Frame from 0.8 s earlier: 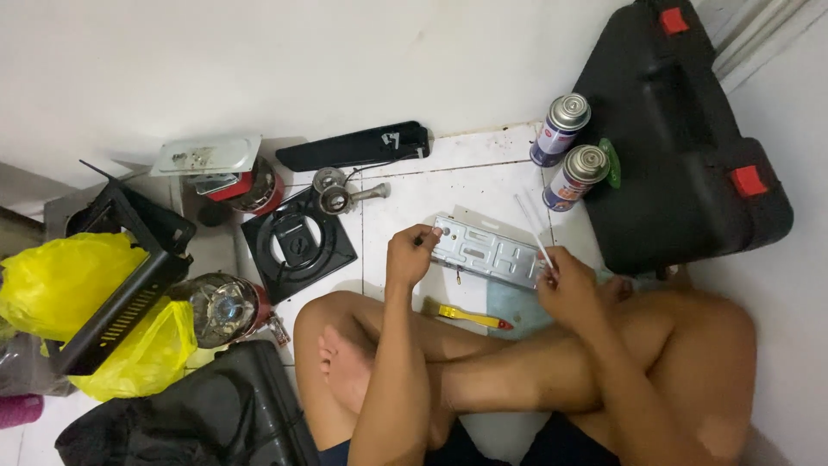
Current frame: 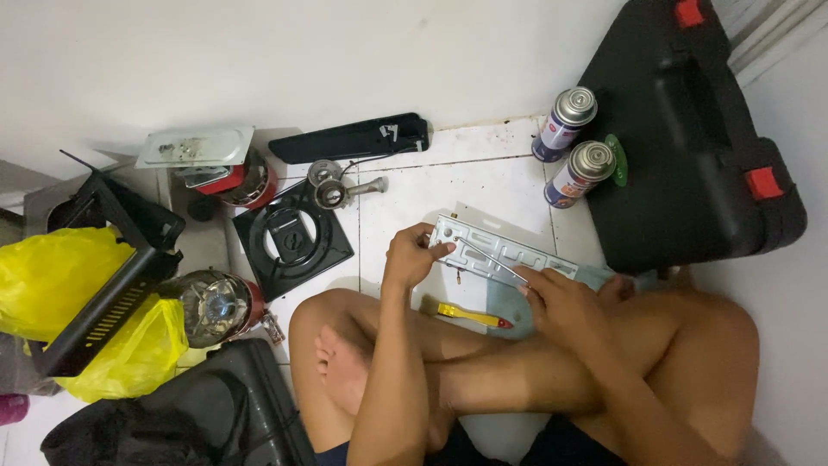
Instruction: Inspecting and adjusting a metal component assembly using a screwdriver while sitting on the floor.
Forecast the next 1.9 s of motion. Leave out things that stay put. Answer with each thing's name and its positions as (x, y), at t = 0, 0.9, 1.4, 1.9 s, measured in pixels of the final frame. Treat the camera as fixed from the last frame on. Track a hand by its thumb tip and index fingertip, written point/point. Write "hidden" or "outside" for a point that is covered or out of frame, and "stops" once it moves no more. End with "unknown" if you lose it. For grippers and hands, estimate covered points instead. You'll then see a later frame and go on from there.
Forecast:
left hand: (450, 251)/(442, 241) (455, 239)/(448, 226) (460, 244)/(460, 230) (465, 244)/(459, 237)
right hand: (530, 290)/(512, 267) (532, 300)/(532, 275) (549, 314)/(537, 270) (558, 301)/(562, 278)

